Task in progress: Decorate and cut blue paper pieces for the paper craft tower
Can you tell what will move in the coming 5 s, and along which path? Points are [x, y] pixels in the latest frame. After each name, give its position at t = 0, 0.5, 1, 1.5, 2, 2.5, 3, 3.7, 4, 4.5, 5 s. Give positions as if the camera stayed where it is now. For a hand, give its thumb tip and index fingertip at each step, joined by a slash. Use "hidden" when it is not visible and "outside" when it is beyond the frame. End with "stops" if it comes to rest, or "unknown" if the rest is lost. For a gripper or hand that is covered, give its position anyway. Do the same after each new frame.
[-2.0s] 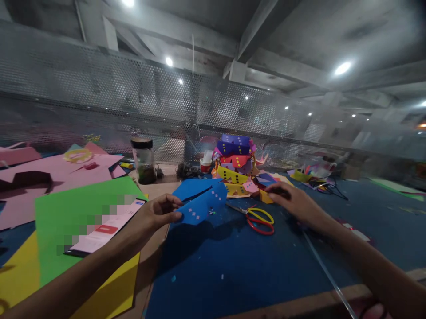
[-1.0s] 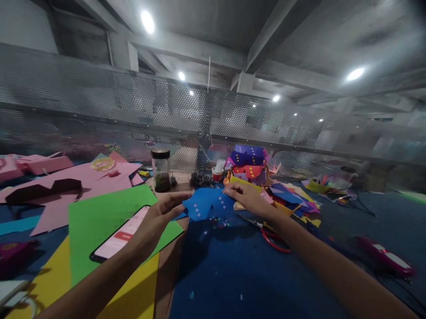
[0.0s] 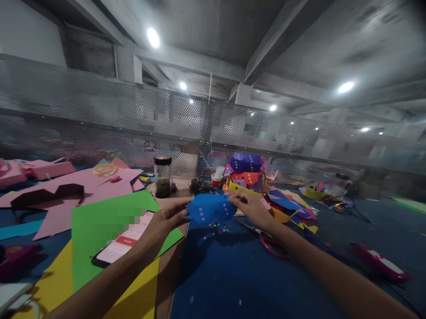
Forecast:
blue folded paper piece with dots: [212, 211] [225, 191] [252, 158] [254, 149] [252, 151] [249, 154] stops
left hand: [191, 209]/[194, 202] [191, 211]/[191, 206] [191, 212]/[189, 209] [190, 213]/[190, 210] [188, 213]/[189, 211] [188, 213]/[189, 211] [189, 213]/[190, 211] [190, 213]/[189, 211] [195, 215]/[192, 214] [194, 216]/[193, 214] [189, 213]/[189, 205]
right hand: [229, 198]/[229, 202] [244, 181]/[241, 184] [271, 153]/[267, 156] [265, 146]/[268, 143] [263, 149]/[265, 147] [259, 151]/[261, 148] [258, 153]/[259, 150] [268, 147]/[268, 145] [222, 189]/[222, 185] [214, 204]/[212, 201] [222, 185]/[220, 186]

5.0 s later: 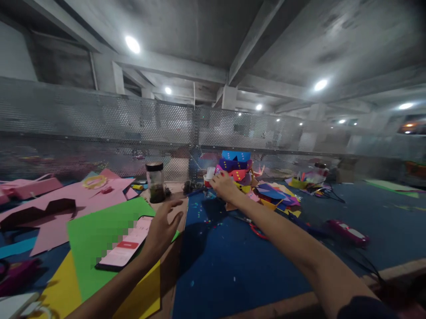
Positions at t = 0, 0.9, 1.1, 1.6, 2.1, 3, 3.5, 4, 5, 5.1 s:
plain blue paper triangle: [198, 193] [251, 157] [232, 192] [221, 249] [228, 253] [236, 259] [235, 258] stops
left hand: [184, 210]/[183, 204] [193, 216]/[191, 203] [185, 207]/[188, 204] [214, 260]/[214, 247] [216, 282]/[221, 281] [212, 284]/[220, 286] [213, 283]/[220, 287] [216, 287]/[218, 284] [208, 282]/[215, 284] [210, 279]/[214, 283]
right hand: [212, 184]/[211, 185] [245, 176]/[247, 188] [237, 206]/[235, 211] [245, 247]/[236, 244] [244, 272]/[240, 268] [252, 275]/[248, 277] [250, 273]/[247, 274] [237, 273]/[235, 277] [226, 285]/[225, 280] [224, 282]/[224, 280]

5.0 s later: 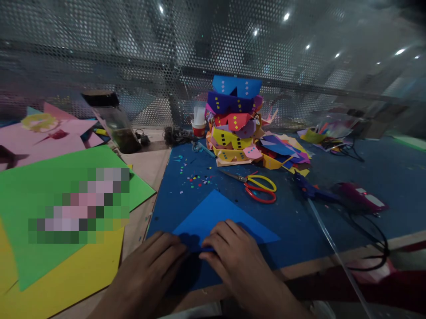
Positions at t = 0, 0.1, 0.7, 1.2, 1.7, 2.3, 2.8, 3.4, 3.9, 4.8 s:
left hand: [179, 255]/[189, 253] [181, 253]/[189, 252] [172, 256]/[177, 254] [166, 257]/[173, 256] [162, 254]/[171, 257] [179, 249]/[188, 250] [188, 251]/[197, 253] [188, 251]/[200, 251] [193, 246]/[199, 250] [190, 247]/[200, 248]
right hand: [204, 252]/[203, 249] [202, 251]/[200, 249] [201, 250]/[201, 251] [196, 248]/[196, 251] [198, 249]/[199, 251] [205, 251]/[201, 249] [217, 245]/[214, 248] [228, 247]/[224, 247] [251, 243]/[246, 245] [222, 249]/[221, 248]

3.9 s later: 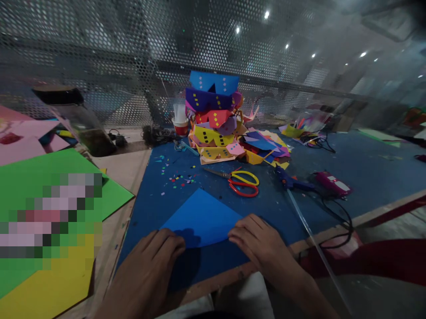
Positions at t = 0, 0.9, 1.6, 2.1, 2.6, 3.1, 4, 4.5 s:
left hand: [175, 247]/[183, 251] [173, 249]/[184, 249] [184, 239]/[192, 246] [180, 245]/[186, 252] [181, 241]/[185, 249] [187, 242]/[195, 248] [201, 237]/[207, 243] [204, 240]/[207, 243]
right hand: [234, 237]/[229, 239] [205, 247]/[204, 246] [207, 240]/[205, 244] [206, 241]/[207, 243] [202, 242]/[206, 243] [204, 240]/[206, 243] [219, 239]/[219, 241] [230, 235]/[229, 239]

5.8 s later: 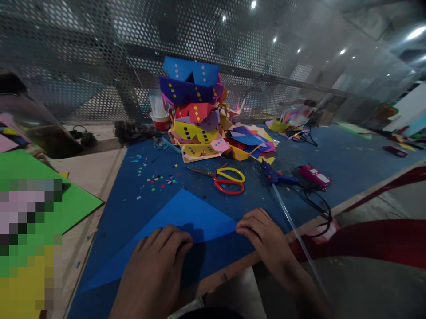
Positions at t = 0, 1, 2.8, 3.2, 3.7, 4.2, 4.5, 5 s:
left hand: [185, 242]/[190, 245] [132, 281]/[148, 271] [92, 284]/[110, 277] [145, 262]/[153, 263] [149, 255]/[150, 265] [162, 247]/[163, 256] [160, 250]/[162, 254] [157, 290]/[185, 257]
right hand: [241, 225]/[236, 232] [200, 242]/[200, 247] [200, 242]/[201, 248] [199, 243]/[202, 247] [191, 242]/[194, 246] [193, 240]/[195, 244] stops

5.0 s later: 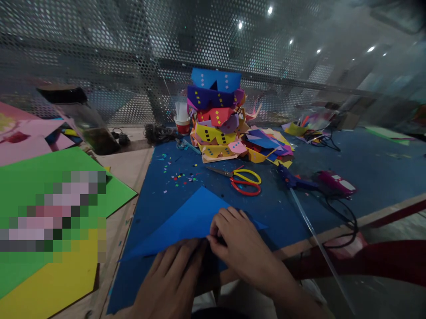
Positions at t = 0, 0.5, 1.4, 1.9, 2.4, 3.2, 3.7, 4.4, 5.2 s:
left hand: [181, 274]/[206, 249] [197, 271]/[208, 249] [202, 269]/[213, 246] [214, 275]/[215, 246] [223, 273]/[218, 240] [232, 266]/[230, 237] [235, 266]/[232, 236] [237, 261]/[237, 234] [235, 262]/[238, 234]
right hand: [212, 233]/[214, 236] [213, 234]/[217, 237] [221, 233]/[223, 237] [228, 232]/[230, 235] [235, 231]/[238, 233] [242, 228]/[244, 231] [248, 226]/[250, 228] [252, 226]/[254, 226] [267, 225]/[261, 222]

